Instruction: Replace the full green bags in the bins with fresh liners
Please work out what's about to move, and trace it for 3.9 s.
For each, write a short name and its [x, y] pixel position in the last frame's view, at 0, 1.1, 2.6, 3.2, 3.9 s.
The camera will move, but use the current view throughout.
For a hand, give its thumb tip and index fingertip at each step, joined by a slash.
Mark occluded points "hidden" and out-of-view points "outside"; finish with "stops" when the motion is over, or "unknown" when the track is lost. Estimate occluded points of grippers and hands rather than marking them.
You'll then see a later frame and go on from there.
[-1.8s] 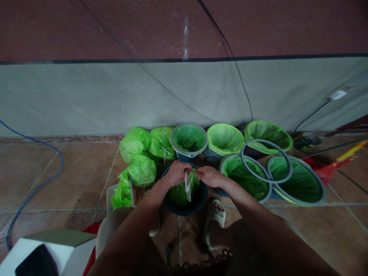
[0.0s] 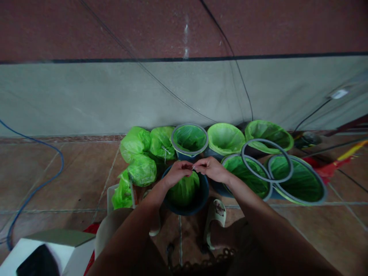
left hand: [195, 172]/[195, 170] [191, 170]/[190, 169] [191, 188]/[189, 186] [191, 167]/[187, 161] [190, 168]/[186, 176]
right hand: [194, 169]/[192, 171] [192, 175]/[195, 178] [194, 174]/[192, 176] [191, 174]/[194, 181] [188, 184]/[183, 164]

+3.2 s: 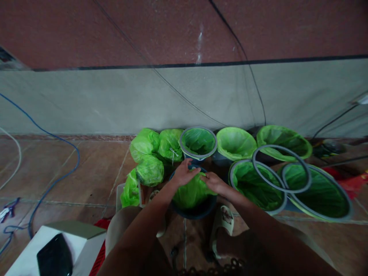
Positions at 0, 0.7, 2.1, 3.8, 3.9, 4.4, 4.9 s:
full green bag with white drawstring: [191, 192] [189, 195] [136, 135] [144, 158] stops
fresh green bin liner: [131, 191] [131, 191] [131, 191] [129, 190] [120, 183] [130, 170] [186, 208]
left hand: [200, 170]/[196, 164] [198, 171]/[194, 179] [132, 142]/[135, 144] [121, 187]/[121, 188] [109, 184]/[112, 186] [100, 181]/[112, 177] [131, 210]/[135, 203]
right hand: [199, 177]/[202, 185] [196, 187]/[191, 166] [154, 113]/[152, 113] [150, 187]/[147, 188] [146, 185]/[144, 184] [136, 174]/[140, 177] [258, 190]/[255, 181]

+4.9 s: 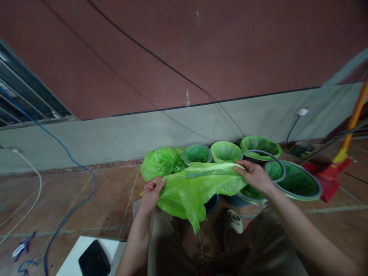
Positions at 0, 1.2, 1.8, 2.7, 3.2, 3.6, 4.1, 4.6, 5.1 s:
fresh green bin liner: [195, 188] [211, 217] [229, 196] [226, 183] [220, 185] [224, 146] [207, 169] [232, 186] [245, 220]
left hand: [168, 180]/[167, 182] [185, 201]/[183, 200] [207, 200]/[194, 187] [170, 185]/[172, 180] [158, 174]/[159, 170] [149, 179]/[151, 173] [179, 189]/[175, 176] [198, 200]/[198, 202] [198, 191]/[196, 196]
right hand: [233, 168]/[233, 165] [222, 180]/[220, 182] [225, 172]/[220, 171] [266, 163]/[263, 160] [260, 166]/[259, 165] unknown

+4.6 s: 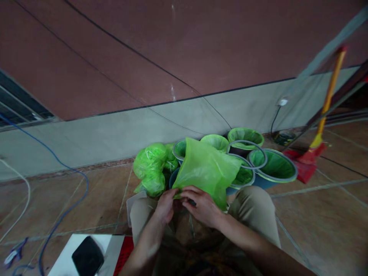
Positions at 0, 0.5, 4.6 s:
fresh green bin liner: [205, 171] [208, 195] [178, 182]
left hand: [180, 188]/[181, 191] [178, 179]/[177, 184] [137, 182]/[134, 170]
right hand: [186, 201]/[180, 197] [185, 174]/[177, 173] [221, 165]/[218, 156]

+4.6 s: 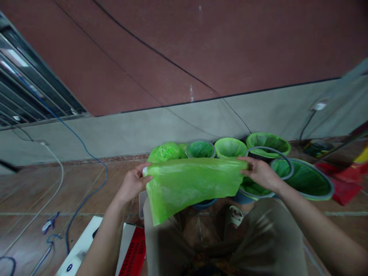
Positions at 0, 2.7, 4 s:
fresh green bin liner: [193, 182] [201, 191] [202, 183]
left hand: [154, 177]/[152, 166] [197, 187]/[198, 184] [180, 185]/[178, 182]
right hand: [239, 171]/[236, 161] [205, 185]/[204, 189] unknown

